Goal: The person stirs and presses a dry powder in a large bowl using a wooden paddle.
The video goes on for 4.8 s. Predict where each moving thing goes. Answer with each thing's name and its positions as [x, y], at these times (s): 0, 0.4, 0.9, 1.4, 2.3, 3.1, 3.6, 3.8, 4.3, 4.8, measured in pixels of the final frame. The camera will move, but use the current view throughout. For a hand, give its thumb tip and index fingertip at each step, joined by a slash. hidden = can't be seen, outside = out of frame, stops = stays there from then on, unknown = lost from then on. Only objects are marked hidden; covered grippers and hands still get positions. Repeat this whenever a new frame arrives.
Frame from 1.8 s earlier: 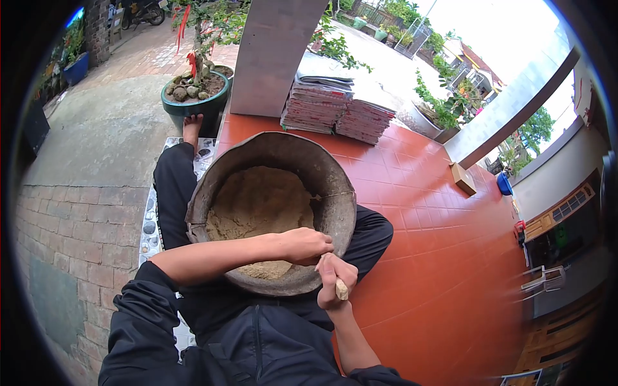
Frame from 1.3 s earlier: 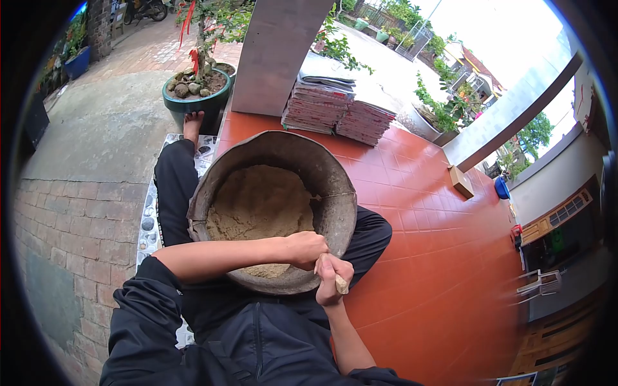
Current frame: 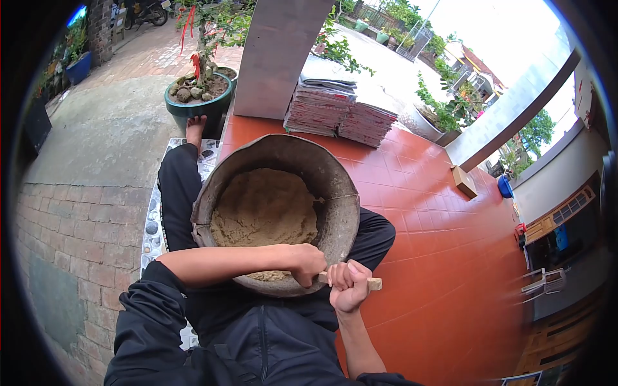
wooden paddle: [323, 278] [321, 275] [300, 239] [337, 266] [324, 274] [308, 272] [298, 230] [288, 216] [299, 211] [277, 241]
left hand: [305, 281]/[307, 273] [302, 278]/[306, 269] [289, 236]/[288, 232] [300, 272]/[304, 264] [307, 268]/[307, 262] [286, 275]/[290, 266] [257, 215]/[252, 208] [248, 210]/[244, 203] [253, 238]/[253, 229] [261, 249]/[262, 236]
right hand: [353, 266]/[352, 284] [349, 266]/[347, 286] [322, 236]/[317, 255] [317, 247]/[319, 270] [311, 255]/[313, 268] [343, 262]/[337, 280] [280, 206]/[280, 226] [271, 193]/[271, 214] [277, 200]/[287, 222] [300, 221]/[300, 240]

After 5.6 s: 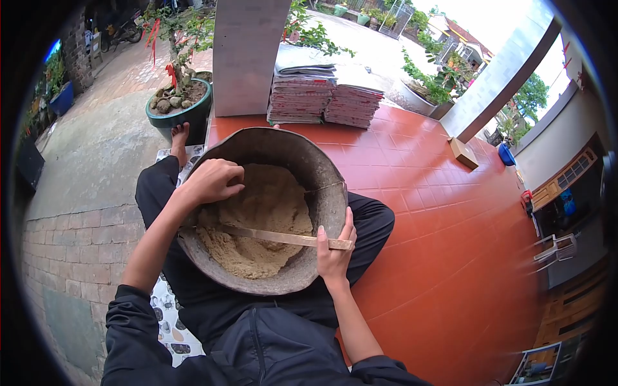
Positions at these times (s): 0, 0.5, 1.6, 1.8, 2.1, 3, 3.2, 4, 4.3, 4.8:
wooden paddle: [278, 237] [253, 240] [246, 241] [244, 229] [247, 245] [276, 286] [246, 254] [232, 295] [221, 303] [231, 256]
left hand: [239, 187]/[234, 180] [249, 250]/[249, 234] [249, 242]/[245, 232] [236, 233]/[231, 225] [240, 247]/[235, 239] [260, 269]/[257, 261] [252, 259]/[250, 249] [251, 272]/[243, 267] [258, 280]/[253, 272] [244, 245]/[236, 241]
right hand: [324, 229]/[350, 209] [278, 231]/[263, 237] [265, 236]/[269, 261] [271, 216]/[271, 240] [264, 225]/[272, 249] [240, 266]/[253, 284] [244, 272]/[252, 283] [206, 276]/[217, 288] [202, 287]/[216, 295] [203, 293]/[218, 299]

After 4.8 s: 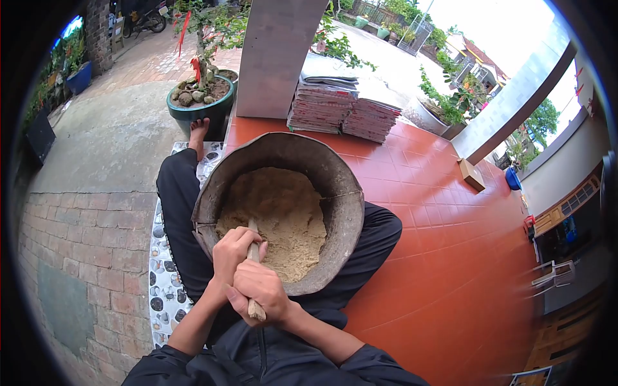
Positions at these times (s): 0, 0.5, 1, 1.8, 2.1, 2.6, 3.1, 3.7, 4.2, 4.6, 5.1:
wooden paddle: [254, 253] [288, 247] [296, 263] [335, 279] [308, 263] [306, 266] [331, 285] [316, 281] [315, 262] [319, 264] [311, 262]
left hand: [264, 244]/[257, 239] [283, 258]/[277, 244] [290, 269]/[288, 259] [298, 276]/[300, 260] [303, 271]/[301, 259] [301, 272]/[294, 264] [300, 267]/[305, 250] [305, 253]/[305, 244] [308, 269]/[301, 258] [306, 272]/[304, 260] [62, 290]/[55, 217]
right hand: [227, 285]/[240, 292] [319, 218]/[323, 244] [314, 239]/[314, 265] [318, 255]/[323, 280] [323, 252]/[328, 275] [320, 260]/[326, 280] [315, 265]/[319, 277] [300, 267]/[309, 277] [345, 242]/[347, 264] [354, 248]/[354, 268] [337, 252]/[339, 273]

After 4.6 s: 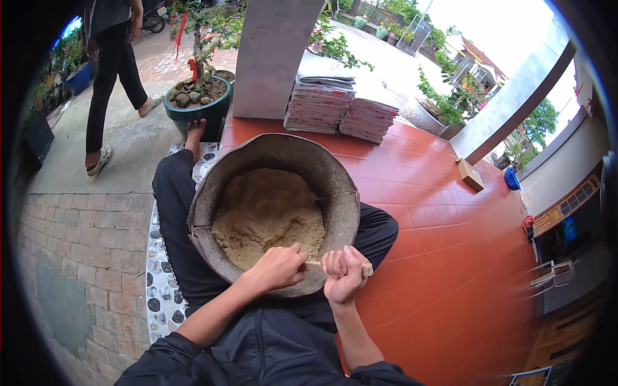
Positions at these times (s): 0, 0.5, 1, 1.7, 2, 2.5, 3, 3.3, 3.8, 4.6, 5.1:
wooden paddle: [313, 265] [304, 264] [292, 263] [298, 262] [302, 263] [305, 263] [329, 257] [342, 263] [341, 264] [334, 254] [328, 257]
left hand: [300, 274]/[298, 261] [57, 290]/[50, 218] [195, 128]/[233, 71] [217, 118]/[242, 54] [151, 313]/[110, 267] [283, 269]/[302, 253] [326, 235]/[333, 214] [323, 246]/[323, 237] [337, 270]/[328, 261] [327, 264]/[319, 253] [310, 262]/[313, 255]
right hand: [348, 250]/[347, 271] [330, 254]/[332, 275] [308, 253]/[313, 274] [321, 250]/[323, 271] [321, 250]/[324, 272] [330, 250]/[333, 270] [321, 241]/[326, 251] [331, 245]/[332, 257] [376, 246]/[373, 266] [366, 229]/[363, 250] [354, 239]/[350, 260]

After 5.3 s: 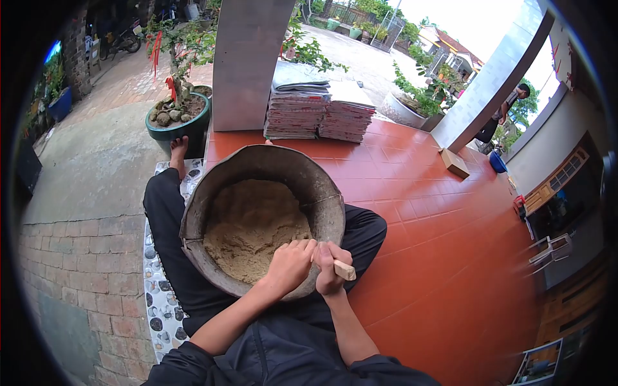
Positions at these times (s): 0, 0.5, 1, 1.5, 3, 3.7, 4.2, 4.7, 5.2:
wooden paddle: [340, 268] [327, 269] [344, 273] [326, 270] [307, 246] [301, 256] [315, 256] [296, 255] [321, 273]
left hand: [312, 257]/[311, 250] [311, 261]/[303, 258] [312, 260]/[306, 255] [306, 263]/[304, 254] [306, 252]/[301, 242] [298, 264]/[293, 256] [317, 263]/[307, 253] [288, 267]/[280, 262] [294, 262]/[292, 258]
right hand: [323, 246]/[324, 263] [306, 248]/[308, 262] [322, 251]/[327, 271] [306, 250]/[311, 263] [322, 246]/[327, 261] [312, 235]/[321, 251] [326, 221]/[335, 249] [330, 226]/[329, 248] [303, 254]/[303, 266]

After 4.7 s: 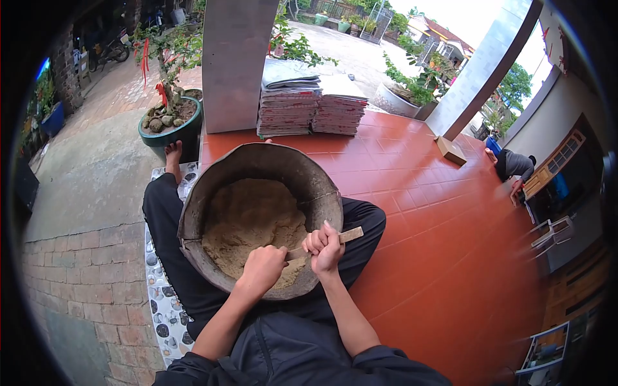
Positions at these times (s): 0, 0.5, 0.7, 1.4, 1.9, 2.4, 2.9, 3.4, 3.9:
wooden paddle: [295, 253] [322, 269] [310, 276] [292, 251] [317, 275] [314, 213] [308, 252] [309, 259] [324, 273]
left hand: [288, 265]/[280, 260] [294, 260]/[292, 256] [294, 256]/[297, 246] [269, 259]/[269, 257] [291, 255]/[292, 247] [304, 202]/[297, 198] [306, 259]/[296, 259] [315, 266]/[310, 262] [321, 258]/[309, 254]
right hand: [328, 221]/[328, 244] [302, 251]/[303, 263] [288, 260]/[299, 268] [328, 221]/[326, 245] [298, 256]/[302, 266] [295, 195]/[298, 213] [337, 225]/[338, 247] [331, 231]/[333, 258] [308, 253]/[306, 261]

